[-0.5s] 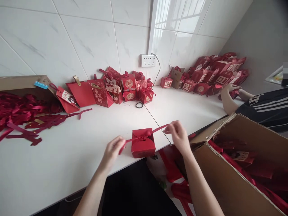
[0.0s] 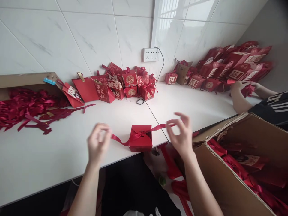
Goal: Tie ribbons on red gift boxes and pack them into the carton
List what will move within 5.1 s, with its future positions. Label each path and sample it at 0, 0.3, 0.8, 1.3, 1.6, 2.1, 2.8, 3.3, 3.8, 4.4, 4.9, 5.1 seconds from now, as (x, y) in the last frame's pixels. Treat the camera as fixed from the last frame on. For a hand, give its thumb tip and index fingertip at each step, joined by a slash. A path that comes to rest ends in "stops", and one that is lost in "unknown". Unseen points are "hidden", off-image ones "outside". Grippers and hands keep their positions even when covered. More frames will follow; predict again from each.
red gift box with ribbon bow: (141, 139) (142, 138) (146, 139) (149, 139) (148, 136) (148, 135) (147, 139) (147, 140) (146, 140) (141, 147) (145, 144) (146, 143)
left hand: (111, 129)/(109, 132) (138, 135)/(138, 134) (143, 134)/(142, 131) (145, 134)/(144, 136) (143, 129)/(143, 130) (143, 131)/(145, 125) (139, 136)/(135, 135) (138, 135)/(131, 142) (124, 138)/(116, 144) (130, 113)/(139, 111) (139, 108)/(137, 99) (141, 106)/(143, 104)
right hand: (168, 124)/(168, 124) (151, 132)/(149, 136) (154, 134)/(147, 133) (158, 130)/(155, 131) (152, 131)/(149, 133) (154, 132)/(154, 132) (158, 130)/(159, 132) (157, 133)/(161, 144) (170, 135)/(175, 145) (158, 118)/(147, 120) (155, 140)/(159, 127) (161, 137)/(160, 130)

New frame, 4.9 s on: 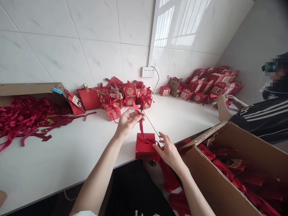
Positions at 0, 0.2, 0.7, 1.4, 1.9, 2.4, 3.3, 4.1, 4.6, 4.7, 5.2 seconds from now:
left hand: (143, 115)/(141, 108) (144, 113)/(145, 112) (145, 110)/(141, 106) (133, 133)/(133, 135) (141, 144)/(137, 144) (139, 143)/(133, 149) (137, 140)/(140, 143) (142, 136)/(138, 143) (143, 141)/(142, 144) (145, 139)/(144, 143) (143, 139)/(144, 141)
right hand: (154, 144)/(157, 133) (159, 141)/(158, 136) (156, 130)/(155, 133) (162, 132)/(160, 140) (153, 142)/(161, 146) (158, 144)/(162, 150) (149, 138)/(146, 138) (147, 140)/(150, 141) (147, 140)/(149, 140) (147, 141)/(149, 141) (148, 139)/(154, 142)

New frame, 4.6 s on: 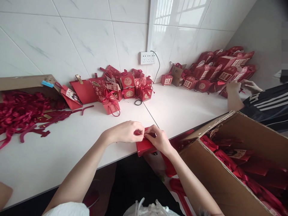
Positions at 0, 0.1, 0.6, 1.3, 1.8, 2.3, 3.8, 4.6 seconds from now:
left hand: (141, 136)/(140, 139) (144, 133)/(143, 137) (142, 133)/(143, 135) (144, 131)/(146, 137) (144, 130)/(145, 139) (138, 131)/(139, 136) (139, 137)/(139, 142) (134, 131)/(137, 135)
right hand: (145, 134)/(148, 134) (146, 135)/(148, 135) (147, 133)/(154, 136) (148, 133)/(151, 135) (148, 136)/(148, 137) (157, 135)/(154, 138) (152, 136)/(158, 142) (161, 130)/(159, 136)

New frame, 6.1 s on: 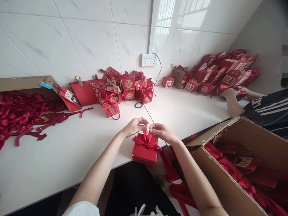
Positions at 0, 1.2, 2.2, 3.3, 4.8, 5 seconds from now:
left hand: (150, 129)/(148, 126) (146, 146)/(149, 149) (147, 145)/(151, 147) (138, 143)/(135, 142) (135, 139)/(130, 146) (135, 138)/(130, 146)
right hand: (148, 131)/(149, 132) (144, 131)/(148, 135) (158, 134)/(159, 140) (158, 154)/(162, 144) (156, 136)/(159, 143) (156, 137)/(160, 144)

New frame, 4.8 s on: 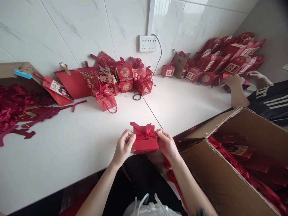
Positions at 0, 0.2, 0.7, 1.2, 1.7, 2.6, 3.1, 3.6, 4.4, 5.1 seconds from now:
red gift box with ribbon bow: (145, 139) (145, 139) (136, 134) (138, 134) (140, 134) (137, 136) (140, 137) (161, 136) (278, 166) outside
left hand: (135, 134)/(130, 142) (135, 133)/(130, 141) (119, 129)/(114, 123) (128, 130)/(134, 129) (136, 131)/(136, 131) (126, 134)/(123, 142) (126, 132)/(127, 137) (163, 152)/(163, 154) (217, 143)/(215, 145) (239, 153)/(240, 149)
right hand: (158, 131)/(161, 137) (158, 131)/(161, 138) (161, 144)/(156, 155) (133, 145)/(138, 155) (140, 153)/(142, 164) (146, 125)/(151, 132) (149, 147)/(147, 118) (162, 145)/(182, 124) outside/(273, 157) outside

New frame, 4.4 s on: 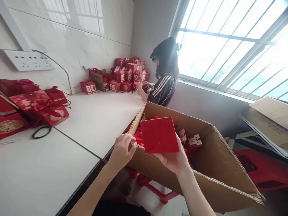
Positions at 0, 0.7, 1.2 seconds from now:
red gift box with ribbon bow: (160, 136) (175, 138) (175, 142)
left hand: (133, 142)/(134, 144) (144, 140)/(145, 137) (175, 160)/(184, 159)
right hand: (173, 132)/(154, 133) (174, 148)/(187, 130) (175, 152)/(192, 135)

